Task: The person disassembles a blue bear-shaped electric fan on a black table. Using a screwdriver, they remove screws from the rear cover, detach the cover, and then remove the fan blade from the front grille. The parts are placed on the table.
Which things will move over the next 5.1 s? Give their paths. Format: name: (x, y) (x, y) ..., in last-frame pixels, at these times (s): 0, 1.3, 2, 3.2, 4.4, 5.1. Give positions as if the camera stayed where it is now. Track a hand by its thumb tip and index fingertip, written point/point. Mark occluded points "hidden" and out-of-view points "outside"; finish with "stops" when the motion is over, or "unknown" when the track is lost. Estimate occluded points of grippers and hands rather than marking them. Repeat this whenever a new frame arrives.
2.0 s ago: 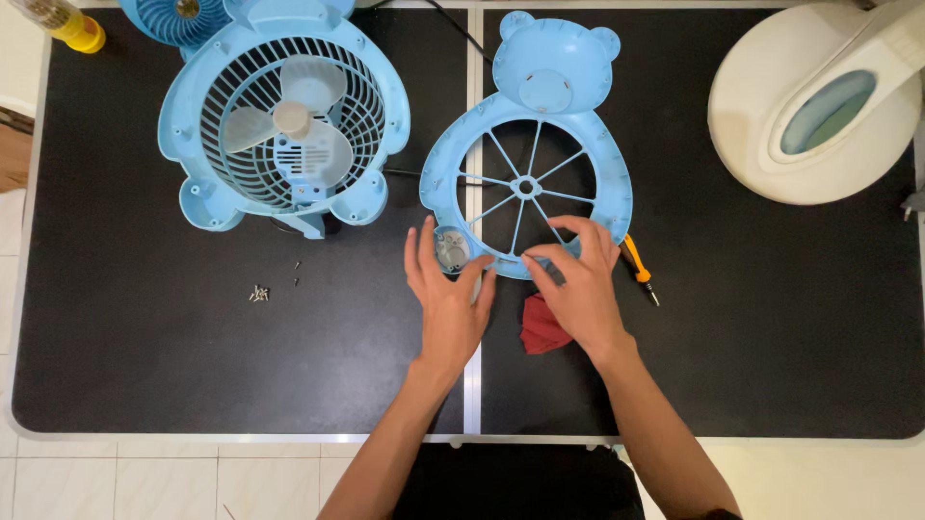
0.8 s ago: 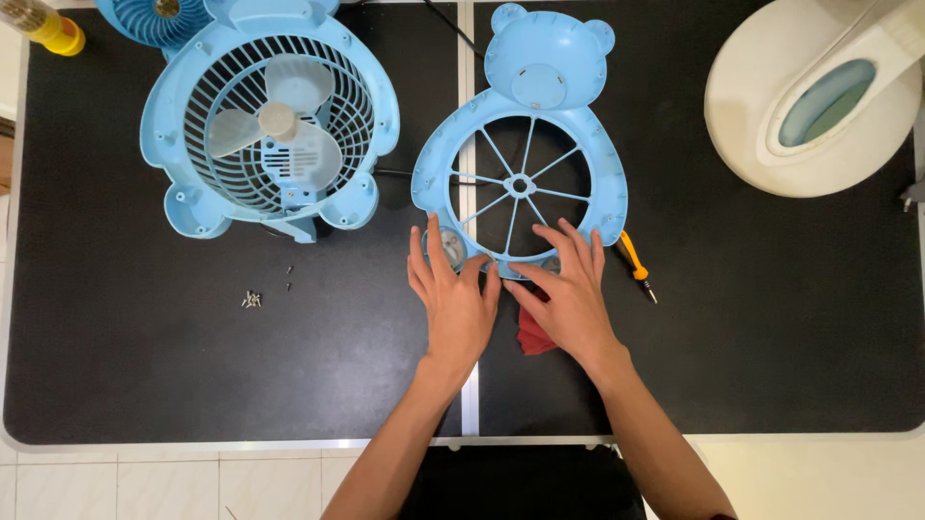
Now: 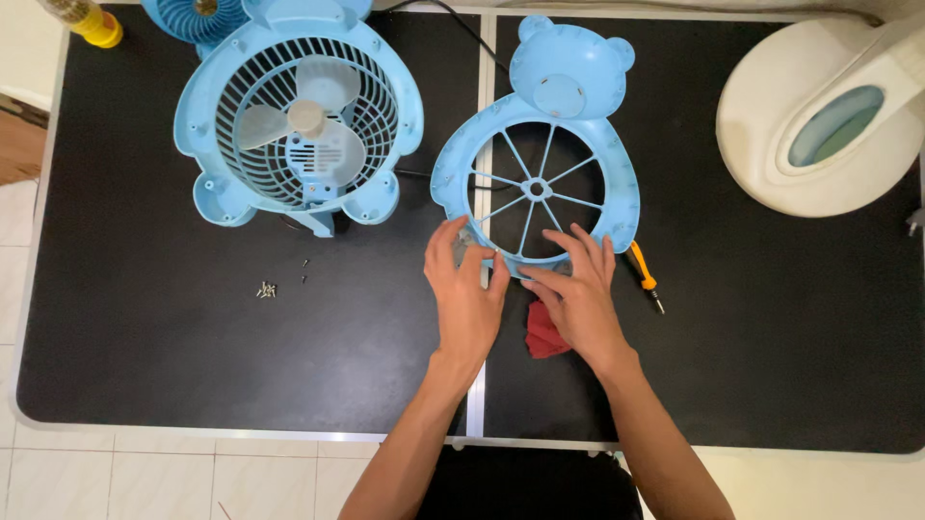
orange and black screwdriver: (643, 273) (643, 273) (643, 273) (643, 273) (650, 251) (661, 228)
left hand: (503, 262)/(493, 255) (279, 285)/(272, 281) (281, 265)/(283, 256) (466, 279)/(458, 251) (494, 284)/(465, 256) (586, 293)/(578, 262)
right hand: (529, 287)/(521, 271) (522, 287)/(527, 274) (522, 286)/(530, 273) (527, 287)/(531, 267) (645, 255)/(658, 237) (649, 248)/(700, 198)

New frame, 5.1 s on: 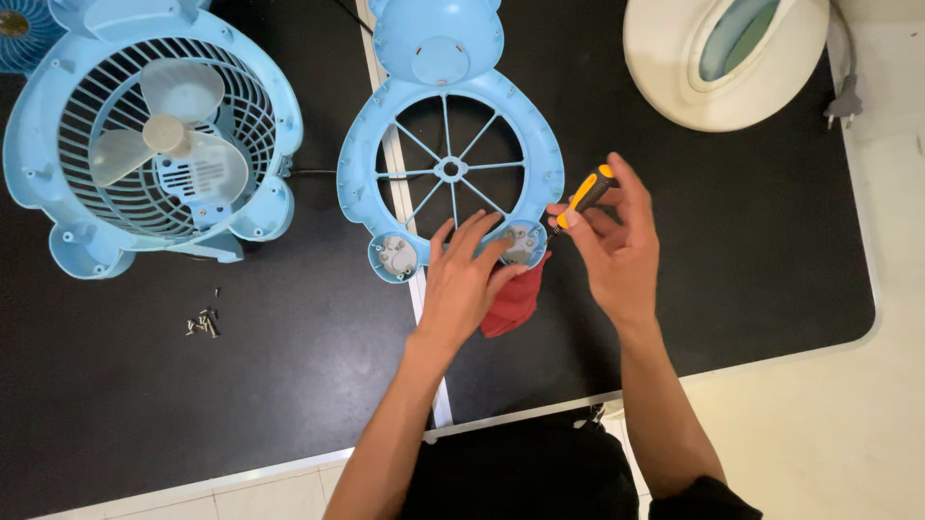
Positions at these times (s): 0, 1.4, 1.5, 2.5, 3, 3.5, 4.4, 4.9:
orange and black screwdriver: (582, 195) (541, 216) (542, 218) (535, 217) stops
right hand: (573, 217)/(611, 159) (538, 229)/(557, 192) (532, 234)/(551, 198) (536, 224)/(544, 202) (541, 206)/(540, 193) (547, 205)/(540, 186) (548, 210)/(544, 192) (534, 221)/(541, 206)

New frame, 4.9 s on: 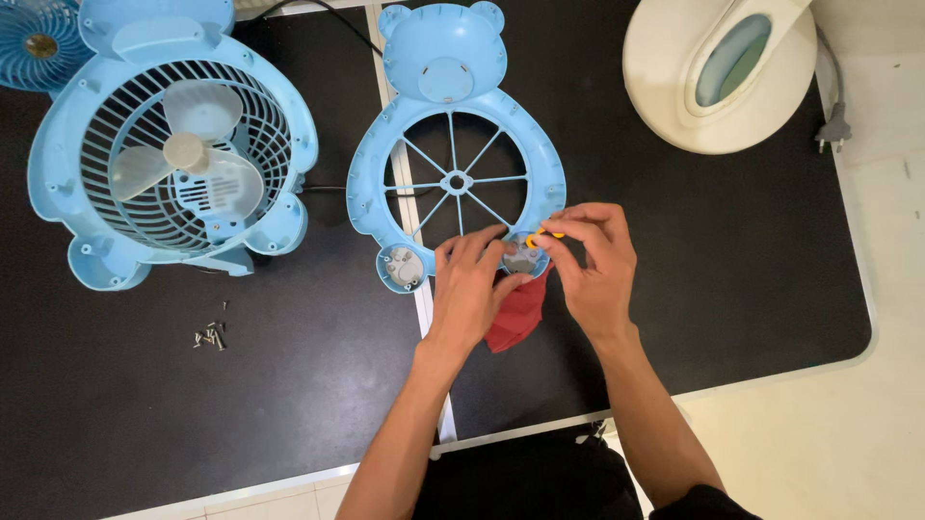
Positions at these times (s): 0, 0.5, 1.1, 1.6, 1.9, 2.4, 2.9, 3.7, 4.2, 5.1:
left hand: (526, 279)/(510, 249) (520, 264)/(520, 232) (515, 263)/(521, 232) (520, 263)/(522, 236) stops
right hand: (539, 238)/(547, 224) (550, 232)/(548, 218) (553, 226)/(548, 213) (534, 239)/(549, 218) (539, 240)/(549, 223) (552, 227)/(550, 216) (545, 234)/(553, 210) (538, 231)/(547, 207) (540, 221)/(546, 200) (542, 233)/(551, 218)

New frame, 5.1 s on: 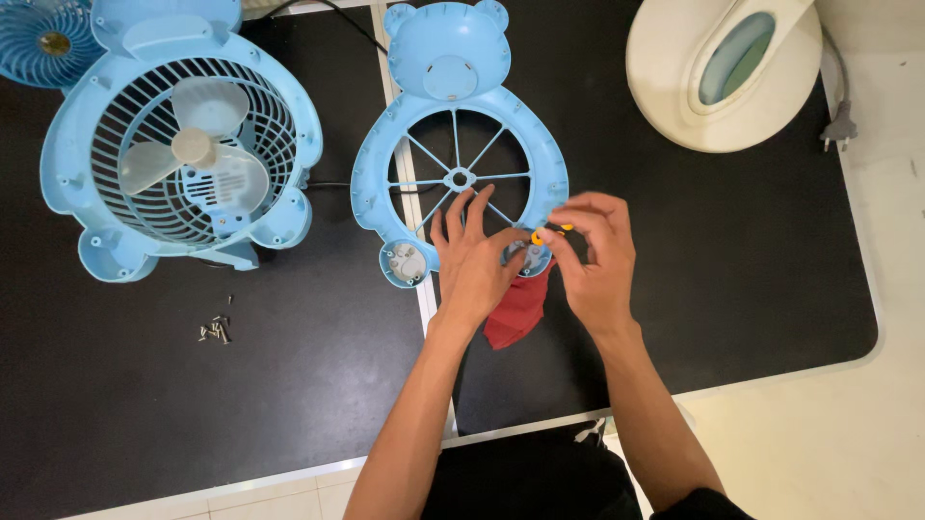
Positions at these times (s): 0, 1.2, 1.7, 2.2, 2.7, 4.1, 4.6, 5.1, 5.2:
orange and black screwdriver: (545, 234) (544, 231) (557, 229) (556, 239) (514, 254) (494, 259) (492, 260) (480, 257) (470, 255)
left hand: (523, 259)/(526, 239) (522, 259)/(525, 240) (522, 257)/(526, 241) (502, 247)/(498, 232) (289, 306)/(277, 302) (236, 313)/(227, 304) (364, 307)/(347, 288) (440, 302)/(426, 287) (441, 303)/(425, 283)
right hand: (545, 230)/(554, 214) (556, 227)/(554, 210) (572, 227)/(573, 211) (576, 234)/(579, 218) (534, 249)/(534, 234) (511, 254)/(510, 239) (510, 255)/(510, 239) (493, 258)/(501, 232) (485, 258)/(493, 232)

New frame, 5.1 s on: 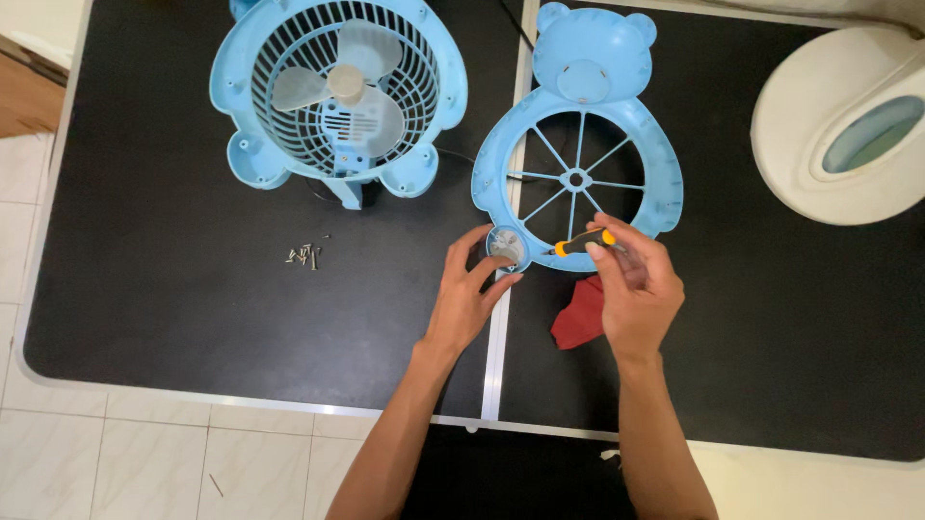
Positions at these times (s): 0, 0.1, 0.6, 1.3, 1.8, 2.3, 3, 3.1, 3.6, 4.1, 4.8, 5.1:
orange and black screwdriver: (580, 244) (570, 240) (531, 231) (529, 234) (528, 234) (522, 236) (520, 236) (521, 236) (521, 237) (521, 235) (527, 231) (520, 238)
left hand: (518, 281)/(509, 263) (519, 283)/(508, 260) (522, 283)/(509, 254) (524, 282)/(499, 244) stops
right hand: (592, 248)/(609, 224) (583, 246)/(600, 223) (536, 238)/(547, 212) (533, 240)/(542, 214) (529, 237)/(538, 218) (525, 239)/(533, 224) (518, 242)/(527, 223) (524, 237)/(527, 224) (531, 234)/(521, 217) (534, 232)/(526, 211) (529, 234)/(527, 198) (520, 235)/(520, 210)

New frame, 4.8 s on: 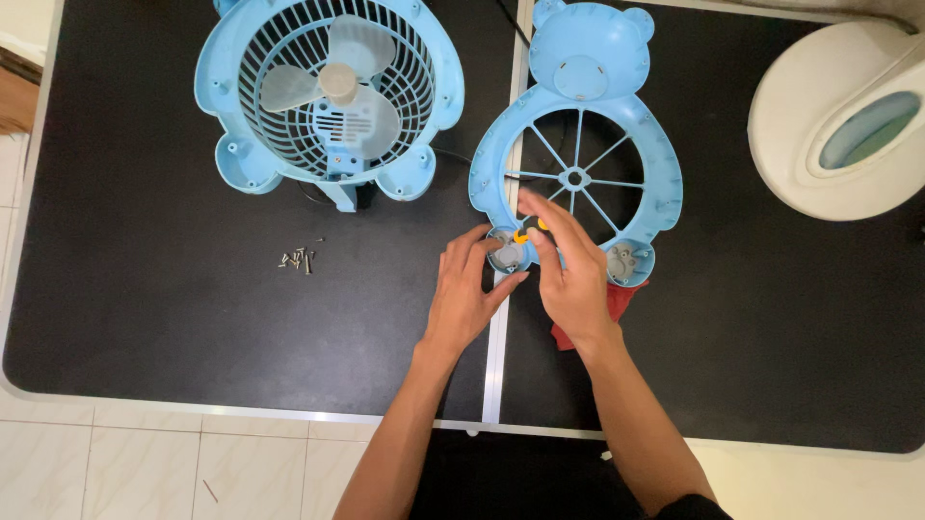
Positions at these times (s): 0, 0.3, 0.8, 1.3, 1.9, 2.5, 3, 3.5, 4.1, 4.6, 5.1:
right hand: (530, 233)/(528, 196) (522, 233)/(521, 209) (536, 230)/(534, 203) (528, 232)/(528, 208) (527, 232)/(523, 212) (538, 234)/(548, 187) (533, 229)/(536, 198) (525, 235)/(530, 213) (536, 228)/(530, 208) (525, 239)/(529, 214) (532, 234)/(534, 217)

